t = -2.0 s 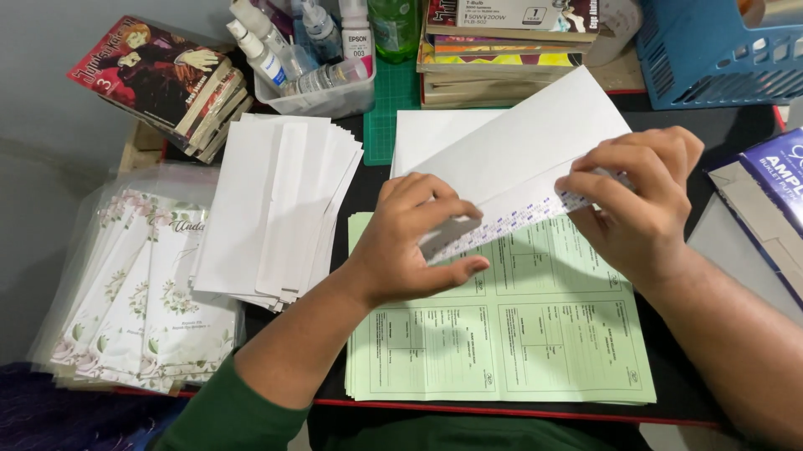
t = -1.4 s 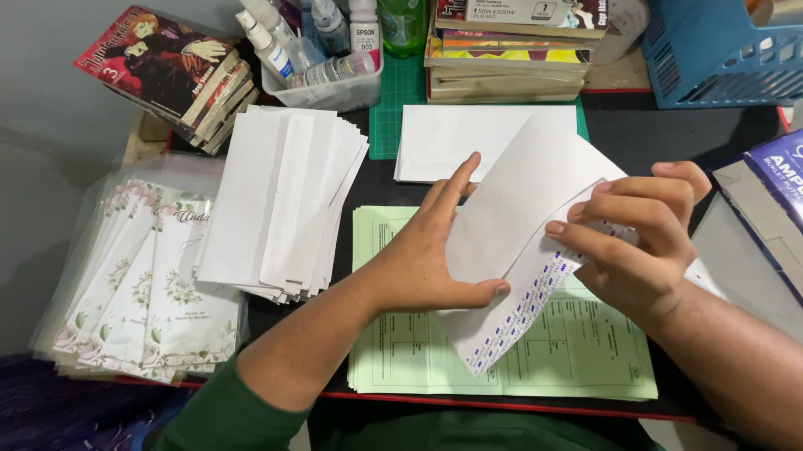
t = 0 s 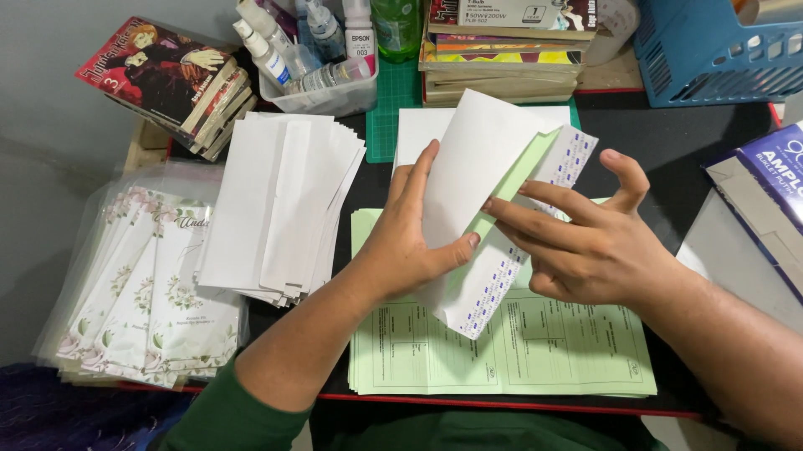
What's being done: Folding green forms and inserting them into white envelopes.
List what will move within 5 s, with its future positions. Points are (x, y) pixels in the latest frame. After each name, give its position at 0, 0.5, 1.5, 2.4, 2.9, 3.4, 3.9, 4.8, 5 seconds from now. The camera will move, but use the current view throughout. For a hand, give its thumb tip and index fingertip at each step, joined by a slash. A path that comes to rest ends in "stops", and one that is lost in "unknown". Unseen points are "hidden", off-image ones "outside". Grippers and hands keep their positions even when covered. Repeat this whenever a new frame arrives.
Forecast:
white envelope: (492, 200) (475, 170) (524, 183) (533, 201) (531, 213) (278, 181) (273, 200) stops
green form: (508, 190) (520, 223) (669, 284) (650, 325) (654, 332) (647, 291) (515, 244) (475, 214) (474, 218)
left hand: (475, 241)/(433, 142) (471, 222)/(413, 134) (489, 242)/(440, 207) (490, 238)/(456, 204) (521, 315)/(484, 224) (321, 223)/(261, 198) (418, 195)/(405, 178) (477, 238)/(478, 193) (482, 245)/(500, 220)
right hand: (531, 255)/(500, 222) (563, 282)/(542, 233) (570, 213)/(581, 285) (537, 247)/(573, 269) (540, 250)/(560, 276) (566, 201)/(517, 215) (547, 214)/(558, 193) (520, 228)/(524, 206) (513, 225)/(516, 201)

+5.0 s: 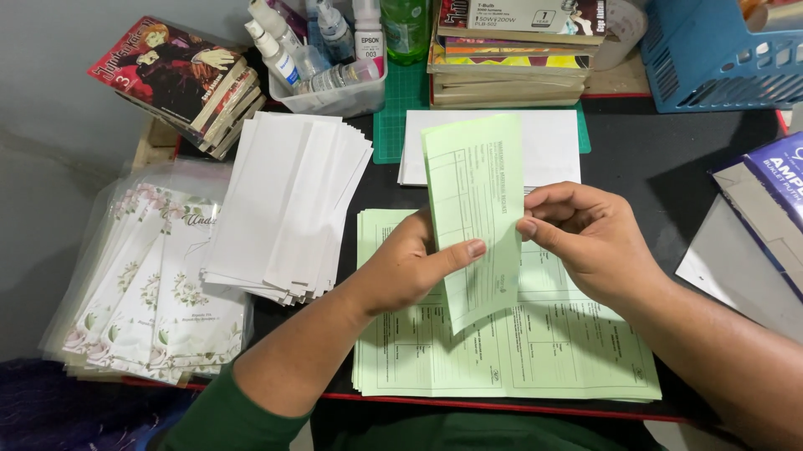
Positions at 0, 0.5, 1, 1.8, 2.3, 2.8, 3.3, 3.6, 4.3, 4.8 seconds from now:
green form: (477, 219) (500, 211) (500, 213) (537, 170) (518, 249) (504, 299) stops
left hand: (485, 246)/(503, 221) (469, 271)/(500, 219) (456, 261)/(465, 260) (388, 167)/(399, 134) (350, 225)/(336, 224) (381, 278)/(362, 251) (400, 278)/(373, 252) (522, 345)/(512, 273) (468, 348)/(420, 240) (509, 333)/(502, 240)
right hand: (516, 227)/(519, 203) (531, 215)/(531, 210) (572, 192)/(573, 187) (726, 129)/(717, 154) (708, 218)/(728, 216) (626, 275)/(653, 257) (620, 288)/(661, 246) (520, 321)/(510, 252) (540, 327)/(556, 232) (514, 307)/(504, 237)

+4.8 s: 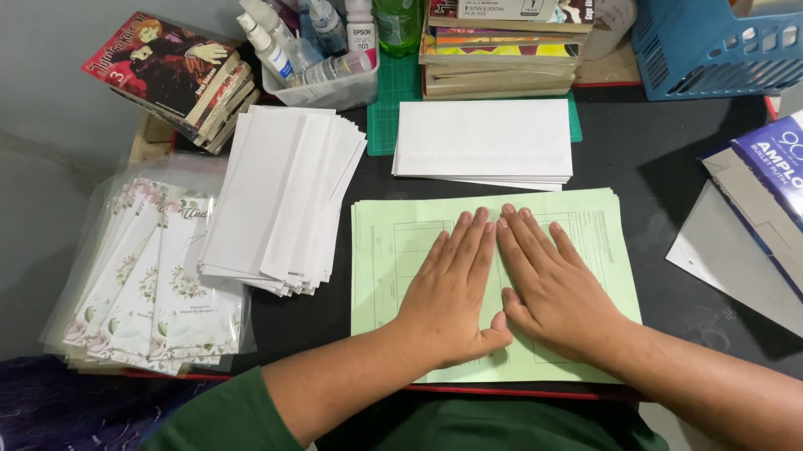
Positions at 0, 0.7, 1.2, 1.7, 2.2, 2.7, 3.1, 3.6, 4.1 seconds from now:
white envelope: (484, 139) (484, 139) (484, 139) (484, 139) (484, 139) (487, 138) (518, 170) (556, 202) (538, 153)
left hand: (502, 318)/(494, 227) (446, 358)/(426, 224) (498, 363)/(467, 222) (459, 371)/(441, 230) (472, 257)/(436, 202) (437, 177)/(454, 160) (481, 225)/(482, 206) (505, 250)/(487, 139) (485, 229)/(437, 109)
right hand: (507, 293)/(496, 224) (545, 331)/(540, 220) (522, 347)/(519, 220) (539, 350)/(533, 225) (543, 267)/(539, 211) (549, 189)/(543, 156) (558, 170)/(556, 171) (573, 218)/(577, 214) (552, 211)/(562, 198)

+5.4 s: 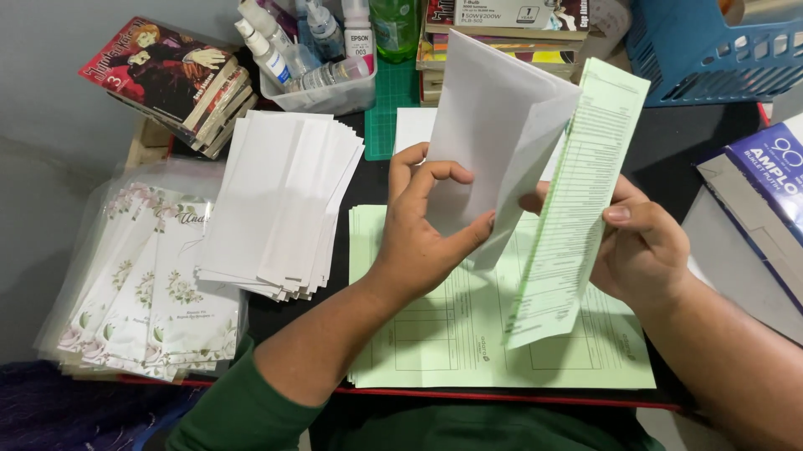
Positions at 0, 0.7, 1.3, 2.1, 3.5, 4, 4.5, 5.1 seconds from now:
white envelope: (499, 144) (487, 129) (285, 186) (270, 205) stops
green form: (577, 203) (580, 236) (554, 150) (552, 195) (507, 246) (485, 300) stops
left hand: (492, 218)/(469, 186) (468, 237)/(423, 181) (336, 206)/(268, 188) (515, 265)/(514, 205) (326, 237)/(328, 215) (353, 303)/(368, 308) (338, 312)/(369, 312) (487, 348)/(489, 277)
right hand: (610, 217)/(557, 177) (619, 237)/(546, 202) (571, 195)/(566, 191) (543, 259)/(531, 236) (771, 283)/(694, 231) (632, 319)/(610, 309) (640, 318)/(602, 310) (493, 339)/(486, 259)

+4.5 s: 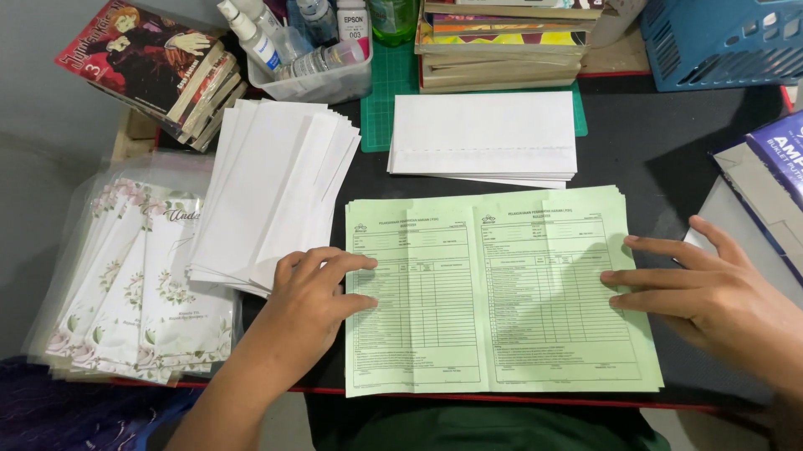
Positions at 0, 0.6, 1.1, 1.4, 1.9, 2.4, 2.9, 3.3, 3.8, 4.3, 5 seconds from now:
white envelope: (483, 134) (483, 134) (483, 134) (483, 134) (483, 134) (483, 134) (483, 134) (491, 129) (526, 161) (524, 192) (506, 151)
left hand: (339, 305)/(371, 305) (495, 342)/(497, 268) (475, 342)/(428, 231) (465, 334)/(405, 226) (488, 339)/(460, 224) (437, 358)/(399, 222) (449, 177)/(457, 131) (429, 158)/(446, 156) (494, 229)/(479, 169) (484, 236)/(461, 108) (467, 209)/(403, 86)
right hand: (654, 309)/(614, 301) (501, 334)/(494, 250) (523, 328)/(549, 225) (551, 306)/(584, 217) (517, 306)/(534, 211) (559, 310)/(583, 206) (563, 207)/(569, 143) (536, 180)/(534, 138) (556, 152)/(553, 170) (547, 189)/(539, 197) (555, 198)/(524, 160)

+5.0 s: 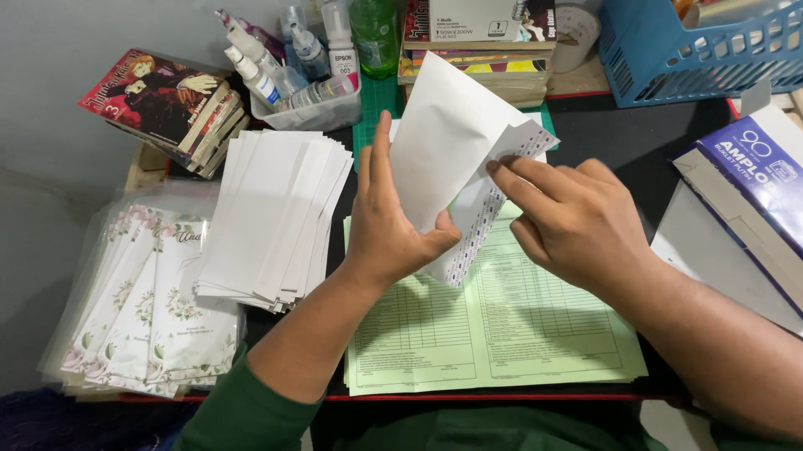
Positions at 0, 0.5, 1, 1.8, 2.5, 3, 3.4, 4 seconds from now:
white envelope: (467, 163) (469, 154) (431, 148) (461, 159) (313, 164) (256, 206) stops
green form: hidden hidden (499, 157) (545, 237) (592, 196) (500, 176) (478, 180) (494, 193)
left hand: (445, 218)/(384, 115) (443, 195)/(405, 126) (376, 149)/(395, 159) (425, 171)/(413, 144) (337, 238)/(277, 129) (360, 187)/(322, 120) (447, 197)/(446, 167) (489, 246)/(458, 176)
right hand: (523, 205)/(492, 173) (500, 224)/(470, 194) (520, 178)/(528, 165) (538, 207)/(475, 189) (568, 148)/(516, 141) (530, 157)/(534, 153) (514, 173)/(525, 153) (502, 205)/(506, 171)

